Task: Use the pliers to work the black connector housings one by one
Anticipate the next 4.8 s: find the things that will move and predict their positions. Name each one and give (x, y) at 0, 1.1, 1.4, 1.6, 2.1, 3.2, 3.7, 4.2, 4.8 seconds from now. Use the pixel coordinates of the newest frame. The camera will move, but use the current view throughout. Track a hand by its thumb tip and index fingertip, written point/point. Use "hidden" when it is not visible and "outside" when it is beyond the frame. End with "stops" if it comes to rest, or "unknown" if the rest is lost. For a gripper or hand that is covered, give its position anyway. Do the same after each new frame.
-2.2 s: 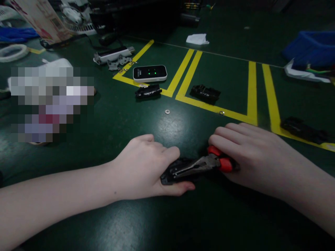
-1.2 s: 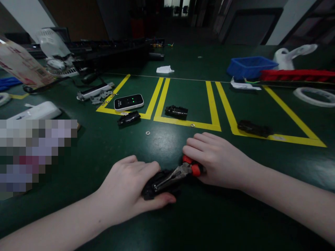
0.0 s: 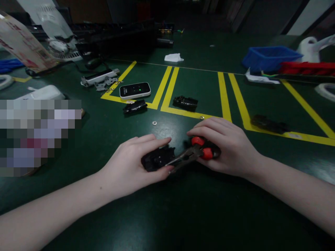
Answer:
red-handled needle-nose pliers: (200, 149) (219, 149) (219, 152) (222, 155) (220, 172) hidden hidden (212, 169) (212, 171)
black connector housing: (158, 158) (165, 175) (160, 177) (155, 178) (157, 177) (158, 174) stops
left hand: (171, 167)/(174, 142) (173, 197)/(180, 151) (164, 203)/(179, 155) (155, 205)/(174, 157) (165, 227)/(161, 157) (168, 204)/(176, 152) (166, 224)/(173, 158) (167, 219)/(174, 157) (169, 216)/(174, 156)
right hand: (192, 151)/(189, 136) (210, 149)/(214, 134) (210, 152)/(214, 136) (204, 161)/(211, 137) (208, 170)/(205, 149) unknown

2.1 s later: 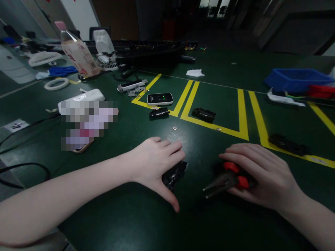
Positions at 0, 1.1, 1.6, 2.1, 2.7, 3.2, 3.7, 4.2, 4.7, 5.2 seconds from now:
red-handled needle-nose pliers: (233, 178) hidden hidden (227, 174) (226, 178) (217, 171) (217, 174) (215, 173) (220, 176) (218, 176)
left hand: (181, 214)/(179, 159) (185, 196)/(194, 156) (184, 210)/(191, 161) (185, 206)/(191, 160) (186, 205)/(191, 160) (192, 211)/(191, 162) (190, 207)/(192, 162) (188, 206)/(192, 163) (193, 206)/(191, 171) (190, 209)/(190, 174)

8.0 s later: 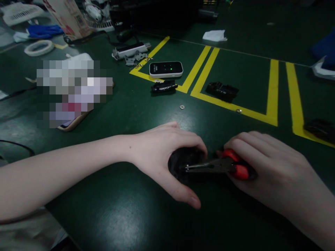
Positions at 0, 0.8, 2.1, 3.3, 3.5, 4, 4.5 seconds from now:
red-handled needle-nose pliers: (233, 165) (241, 155) (250, 148) (250, 156) (245, 160) (246, 159) (239, 159)
black connector housing: (185, 164) (193, 150) (204, 135) (196, 145) (194, 150) (198, 152) (194, 154)
left hand: (191, 203)/(203, 162) (204, 182)/(218, 138) (203, 120)/(215, 120) (199, 183)/(217, 123) (203, 187)/(215, 131) (198, 168)/(217, 128) (205, 172)/(213, 149)
right hand: (229, 159)/(228, 157) (243, 152)/(241, 151) (250, 147)/(250, 144) (253, 152)/(250, 152) (246, 155)/(243, 154) (244, 155)/(242, 153) (243, 156)/(238, 154)

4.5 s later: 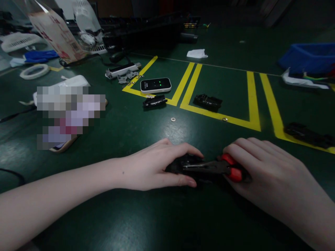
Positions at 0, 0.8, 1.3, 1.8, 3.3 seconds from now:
red-handled needle-nose pliers: (229, 167) (232, 165) (232, 167) (230, 167) (234, 161)
right hand: (232, 163)/(227, 162) (230, 162)/(228, 156) (231, 163)/(230, 162) (230, 165)/(227, 163) (229, 164)/(226, 150)

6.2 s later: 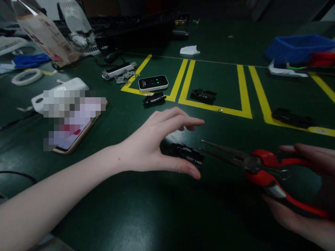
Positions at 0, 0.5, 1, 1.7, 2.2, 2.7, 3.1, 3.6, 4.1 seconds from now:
red-handled needle-nose pliers: (260, 167) (244, 168) (230, 169) (229, 167) (230, 167) (231, 167) (234, 172) stops
left hand: (198, 175)/(204, 128) (187, 165)/(188, 148) (188, 168)/(188, 148) (189, 169)/(188, 147) (193, 166)/(189, 146) (193, 164)/(193, 147) (194, 168)/(194, 151) (192, 172)/(195, 154) (194, 173)/(196, 155)

